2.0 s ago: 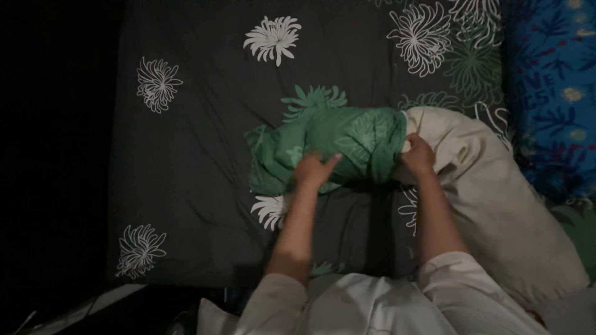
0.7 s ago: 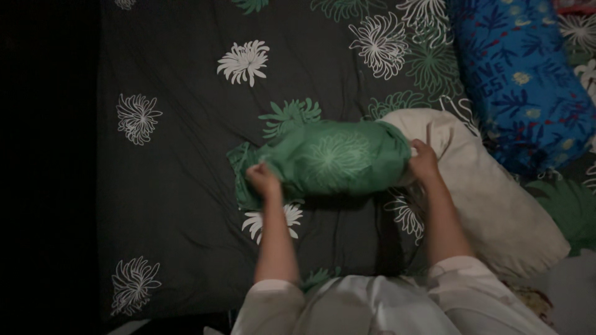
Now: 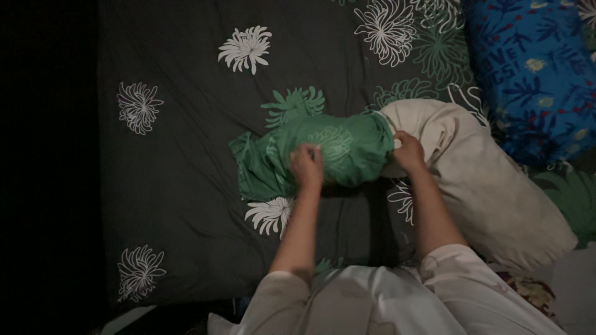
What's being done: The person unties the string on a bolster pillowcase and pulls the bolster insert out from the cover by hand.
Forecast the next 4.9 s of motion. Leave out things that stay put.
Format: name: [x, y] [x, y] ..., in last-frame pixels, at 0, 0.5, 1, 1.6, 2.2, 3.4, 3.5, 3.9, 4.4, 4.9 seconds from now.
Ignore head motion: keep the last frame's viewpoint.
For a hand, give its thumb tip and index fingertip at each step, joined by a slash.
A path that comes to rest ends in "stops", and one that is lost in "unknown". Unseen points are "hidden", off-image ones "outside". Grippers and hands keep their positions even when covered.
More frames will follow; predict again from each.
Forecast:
green bolster cover: [315, 154] [311, 158] [311, 163] [307, 170] [304, 172] [286, 166] [286, 166] [302, 139] [272, 157] [270, 167]
cream bolster insert: [459, 156] [455, 155] [455, 158] [454, 166] [451, 167] [445, 145] [444, 145] [451, 136] [442, 122] [428, 128]
left hand: [318, 148]/[313, 151] [323, 155]/[317, 164] [309, 161]/[306, 163] [309, 154]/[307, 156] [319, 147]/[316, 150] [296, 222]/[281, 212] [318, 205]/[300, 189] [305, 156]/[300, 151] [239, 171]/[240, 169] [291, 177]/[279, 180]
right hand: [389, 147]/[392, 143] [382, 151]/[387, 142] [382, 174]/[384, 163] [374, 148]/[385, 153] [371, 153]/[381, 162] [385, 163]/[392, 150] [373, 176]/[382, 151] [401, 125]/[408, 121] [412, 116]/[427, 110] [372, 145]/[376, 142]

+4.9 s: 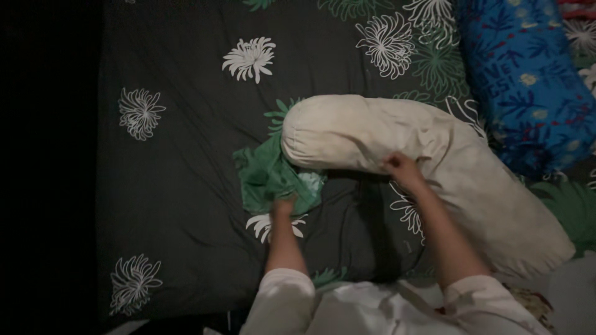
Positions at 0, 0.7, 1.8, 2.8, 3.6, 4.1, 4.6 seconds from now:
green bolster cover: [275, 181] [336, 185] [363, 270] hidden [344, 303] stops
cream bolster insert: [442, 154] [480, 152] [480, 152] [480, 152] [480, 152] [462, 150] [460, 140]
left hand: [296, 192]/[282, 193] [316, 179]/[323, 177] [340, 273]/[327, 263] [377, 213]/[366, 211] [383, 160]/[368, 166] [358, 154]/[339, 159] [356, 162]/[344, 162]
right hand: [381, 165]/[384, 161] [359, 164]/[346, 171] [368, 251]/[360, 251] [415, 176]/[409, 174] [469, 174]/[507, 135] [483, 175]/[504, 160] [485, 137]/[493, 122]

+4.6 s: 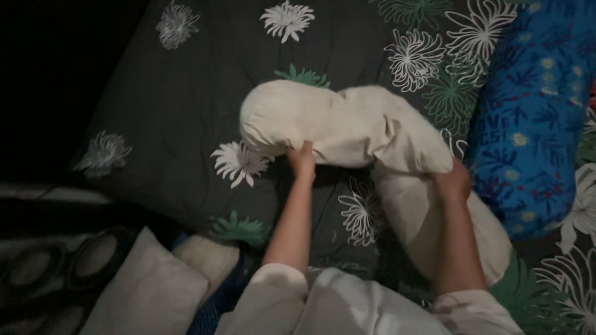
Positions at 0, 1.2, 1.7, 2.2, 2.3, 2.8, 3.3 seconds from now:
cream bolster insert: [396, 149] [172, 202] [111, 256] [63, 294] [66, 289] stops
left hand: [309, 143]/[300, 138] [112, 275]/[105, 278] outside outside [57, 311]/[53, 320] [170, 202]/[162, 199] [297, 168]/[287, 161]
right hand: [431, 166]/[444, 157] [241, 157]/[239, 145] [147, 216]/[125, 195] [127, 210]/[114, 187] [151, 196]/[145, 174] [284, 157]/[288, 142] [391, 169]/[402, 158]

